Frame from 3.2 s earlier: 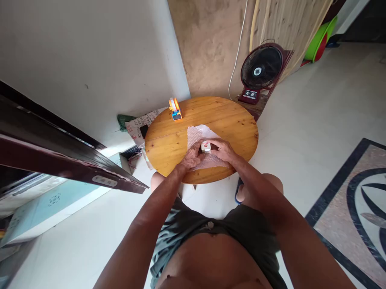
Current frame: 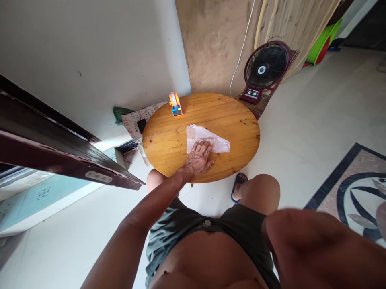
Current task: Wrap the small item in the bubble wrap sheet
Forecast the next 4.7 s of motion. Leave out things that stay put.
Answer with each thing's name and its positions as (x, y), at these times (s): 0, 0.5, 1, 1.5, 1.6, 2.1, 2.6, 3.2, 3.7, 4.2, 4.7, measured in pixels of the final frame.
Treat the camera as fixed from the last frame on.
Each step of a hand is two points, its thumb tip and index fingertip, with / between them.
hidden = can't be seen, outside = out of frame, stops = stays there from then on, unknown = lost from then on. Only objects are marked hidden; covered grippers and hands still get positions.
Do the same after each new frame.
left hand: (213, 162)/(212, 145) (213, 161)/(213, 145) (214, 155)/(213, 144) (211, 142)/(212, 144) stops

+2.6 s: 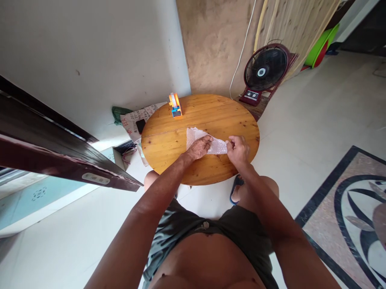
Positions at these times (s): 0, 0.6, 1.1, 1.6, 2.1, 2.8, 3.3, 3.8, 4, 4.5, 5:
right hand: (228, 141)/(228, 138) (211, 160)/(211, 147) (209, 161)/(213, 148) (213, 155)/(218, 143) (213, 149)/(216, 140) (216, 145)/(216, 144) (215, 142)/(216, 142) (214, 143)/(215, 135) (215, 149)/(218, 131) (215, 145)/(220, 129) (212, 140)/(213, 130)

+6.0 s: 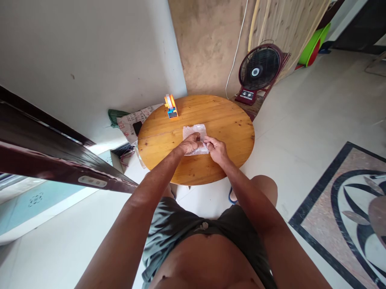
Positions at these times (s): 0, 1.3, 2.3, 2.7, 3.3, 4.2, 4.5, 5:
left hand: (205, 146)/(202, 142) (182, 153)/(175, 146) (195, 146)/(184, 139) (197, 149)/(191, 148) (194, 147)/(191, 149) (194, 142)/(195, 143) (195, 141)/(196, 143) (200, 141)/(202, 143)
right hand: (207, 142)/(203, 137) (203, 150)/(197, 145) stops

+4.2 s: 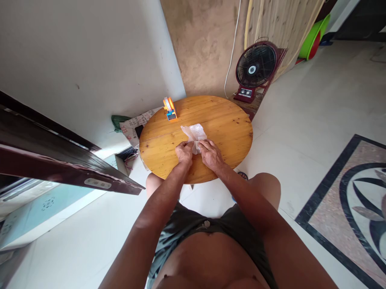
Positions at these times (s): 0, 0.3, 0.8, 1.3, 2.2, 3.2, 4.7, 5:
left hand: (193, 142)/(193, 143) (194, 141)/(195, 143) (199, 140)/(201, 143) (199, 148)/(199, 143) (199, 148)/(203, 145) (206, 149)/(204, 147) (207, 150)/(205, 144) (207, 150)/(205, 142)
right hand: (202, 149)/(195, 144) (202, 150)/(196, 144) (202, 149)/(196, 144) (201, 149)/(196, 146) (202, 149)/(196, 146) (208, 150)/(200, 138) (198, 131)/(197, 132) (201, 132)/(203, 132)

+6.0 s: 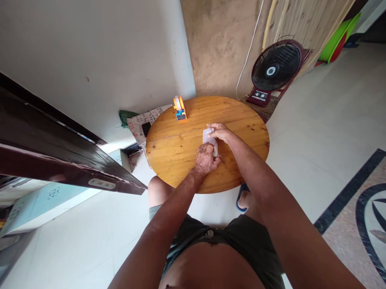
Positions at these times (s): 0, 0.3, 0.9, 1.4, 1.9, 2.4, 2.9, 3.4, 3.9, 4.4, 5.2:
pink bubble wrap sheet: (210, 141) (209, 141) (209, 140) (210, 140) (208, 141) (210, 141) (211, 143) (211, 143) (212, 145) (211, 147) (210, 152)
left hand: (217, 157)/(215, 151) (217, 156)/(215, 152) (218, 157)/(215, 151) (218, 157)/(216, 152) (218, 157)/(215, 151) (217, 159)/(215, 152) (216, 159)/(215, 151) (213, 158)/(214, 151) (213, 158)/(212, 152) (213, 158)/(213, 153) (210, 159)/(212, 154)

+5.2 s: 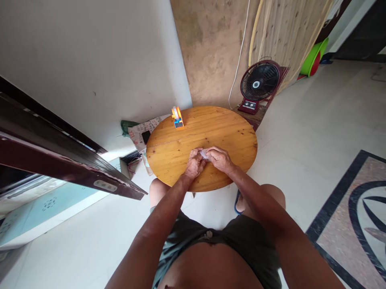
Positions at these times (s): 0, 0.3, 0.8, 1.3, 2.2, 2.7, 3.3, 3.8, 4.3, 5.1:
pink bubble wrap sheet: (204, 154) (204, 155) (207, 158) (206, 150) (206, 148) stops
left hand: (205, 160)/(207, 156) (203, 160)/(205, 156) (203, 163)/(206, 154) (205, 152)/(205, 145) (205, 150)/(205, 143) (206, 149)/(205, 143) (207, 151)/(205, 143) (207, 150)/(204, 142) (208, 153)/(200, 137) (196, 143)/(196, 140)
right hand: (209, 155)/(205, 158) (208, 158)/(204, 160) (211, 161)/(204, 161) (211, 150)/(203, 147) (209, 147)/(203, 145) (207, 147)/(203, 147) (208, 150)/(203, 147) (208, 150)/(204, 146) (209, 152)/(206, 137) (214, 147)/(216, 137)

